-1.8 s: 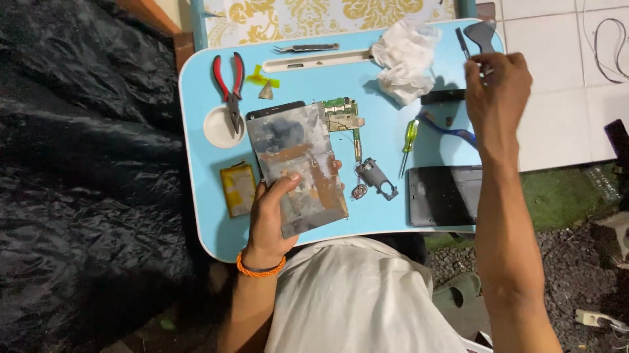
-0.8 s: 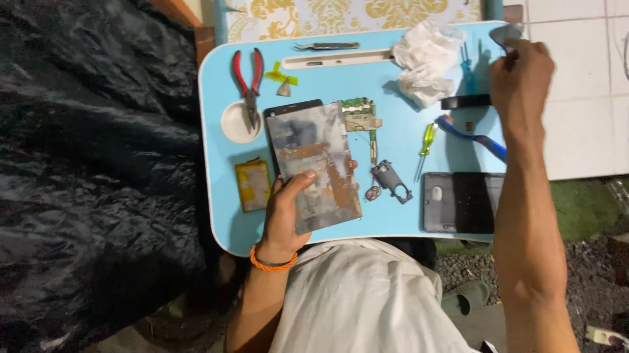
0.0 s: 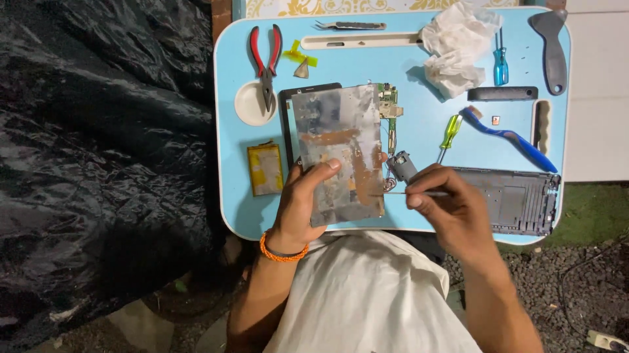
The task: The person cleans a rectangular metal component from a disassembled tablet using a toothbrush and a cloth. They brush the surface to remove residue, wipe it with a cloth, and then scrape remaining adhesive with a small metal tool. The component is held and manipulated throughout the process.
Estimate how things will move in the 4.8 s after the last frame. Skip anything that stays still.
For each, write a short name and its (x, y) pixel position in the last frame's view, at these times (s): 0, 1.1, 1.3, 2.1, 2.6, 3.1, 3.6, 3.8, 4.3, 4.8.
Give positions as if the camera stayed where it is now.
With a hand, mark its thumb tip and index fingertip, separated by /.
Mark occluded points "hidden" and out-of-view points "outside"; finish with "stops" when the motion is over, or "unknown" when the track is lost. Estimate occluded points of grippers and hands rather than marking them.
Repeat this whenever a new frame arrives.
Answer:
rectangular metal plate with brown adhesive: (339, 154) (348, 170) (345, 167) (338, 170) (334, 166) (334, 165) (332, 157) (333, 158) (339, 165) (345, 166)
small black-handled metal blade tool: (411, 193) (396, 203) (394, 204) (546, 83) (531, 67) stops
yellow-green screwdriver: (446, 143) (446, 143) (446, 143) (446, 143) (446, 143) (452, 143) (390, 219) (381, 213) (377, 214) (386, 213)
left hand: (330, 213)/(329, 166) (340, 234)/(330, 181) (342, 237)/(330, 181) (344, 236)/(333, 178) (322, 218)/(330, 173) (324, 216)/(331, 172) (327, 219)/(326, 169) (336, 217)/(327, 170) (337, 225)/(330, 170) (339, 228)/(330, 173)
right hand: (410, 196)/(411, 190) (392, 201)/(393, 202) (390, 197)/(393, 198) (565, 91)/(563, 85) (533, 74)/(539, 70) (465, 137)/(462, 138) (398, 226)/(388, 209) (392, 223)/(382, 210) (394, 219)/(382, 221) (401, 217)/(391, 215)

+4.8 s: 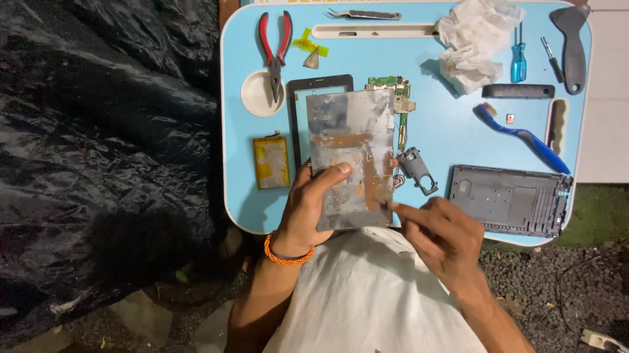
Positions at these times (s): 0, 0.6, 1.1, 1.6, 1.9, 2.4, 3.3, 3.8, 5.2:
yellow-green screwdriver: (394, 209) (391, 201) (387, 211) (390, 206) (387, 212) (390, 194) (388, 208) (392, 199) (386, 213)
right hand: (409, 213)/(399, 211) (405, 207)/(395, 208) (400, 217)/(389, 218) (403, 211)/(396, 212) (401, 220)/(393, 223) (407, 199)/(398, 201) (401, 214)/(391, 213) (407, 205)/(398, 204) (399, 218)/(390, 220)

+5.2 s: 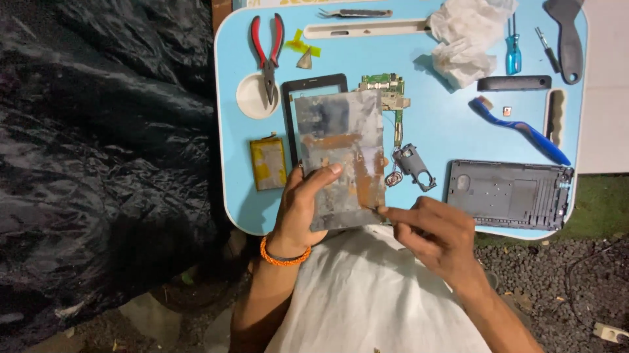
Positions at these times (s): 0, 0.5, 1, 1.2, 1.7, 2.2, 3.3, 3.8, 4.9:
yellow-green screwdriver: (381, 212) (386, 196) (381, 218) (383, 194) (380, 215) (382, 202) (385, 200) (385, 210) (386, 204)
right hand: (394, 217)/(385, 218) (401, 202)/(390, 201) (393, 222)/(384, 224) (399, 198)/(391, 200) (394, 218)/(385, 220) (397, 205)/(389, 206) (397, 209)/(388, 206) (395, 217)/(386, 216) (396, 211)/(390, 209)

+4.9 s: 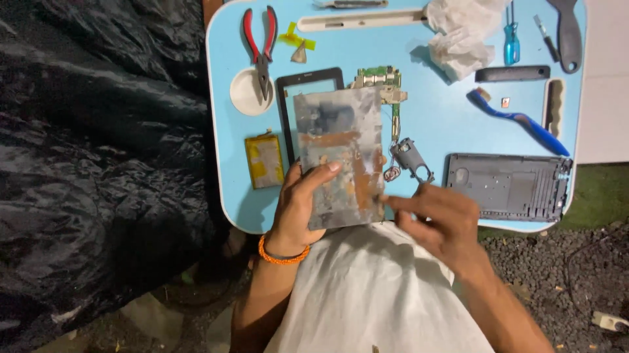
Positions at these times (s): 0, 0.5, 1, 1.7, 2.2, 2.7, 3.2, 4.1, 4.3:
yellow-green screwdriver: (384, 200) (383, 205) (376, 212) (382, 206) (382, 206) (383, 204) (380, 198) (382, 199) (376, 205)
left hand: (353, 206)/(325, 160) (353, 201)/(322, 157) (351, 201)/(320, 157) (355, 199)/(325, 157) (354, 197)/(324, 158) (355, 195)/(324, 157) (357, 193)/(326, 157) (353, 190)/(322, 158) (353, 190)/(323, 158)
right hand: (394, 207)/(388, 206) (395, 213)/(387, 211) (390, 218)/(381, 218) (393, 213)/(385, 213) (395, 213)/(387, 215) (394, 210)/(386, 209) (391, 206)/(385, 206) (392, 207)/(385, 205) (389, 208)/(380, 209)

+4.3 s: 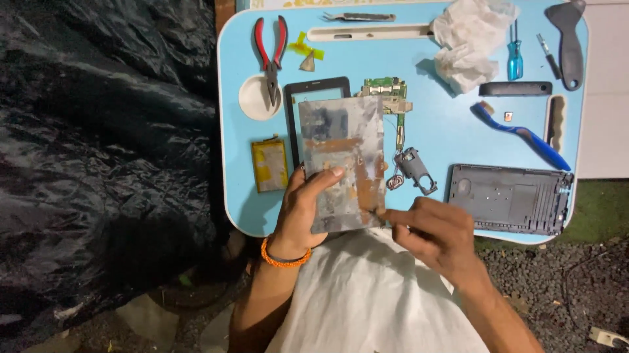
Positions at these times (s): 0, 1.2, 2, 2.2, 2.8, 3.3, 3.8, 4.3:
yellow-green screwdriver: (380, 213) (391, 192) (386, 219) (388, 218) (383, 221) (387, 207) (387, 208) (385, 222)
left hand: (357, 198)/(328, 165) (361, 195)/(332, 167) (356, 192)/(328, 166) (355, 192)/(327, 168) (354, 188)/(327, 167) (355, 186)/(330, 167) (354, 183)/(330, 167) (347, 181)/(324, 167)
right hand: (393, 216)/(384, 217) (404, 197)/(395, 197) (397, 225)/(390, 225) (397, 226)/(387, 224) (397, 227)/(387, 227) (400, 216)/(390, 214) (401, 216)/(395, 215) (398, 227)/(387, 227)

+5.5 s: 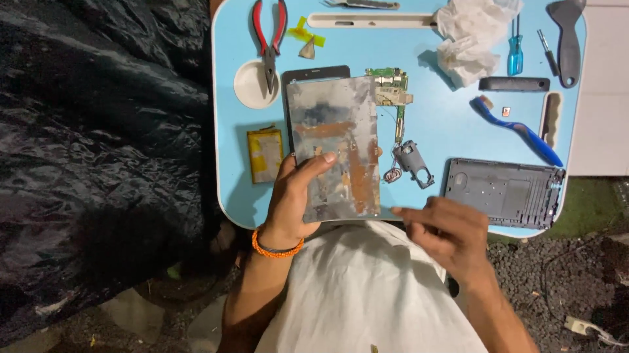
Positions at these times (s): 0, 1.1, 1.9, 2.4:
rectangular metal plate with brown adhesive: (334, 149) (350, 161) (340, 159) (346, 164)
yellow-green screwdriver: (393, 210) (405, 173) (419, 185) (404, 186)
right hand: (408, 217)/(399, 219) (420, 176)/(410, 182) (436, 194)/(424, 191) (421, 191)/(411, 192)

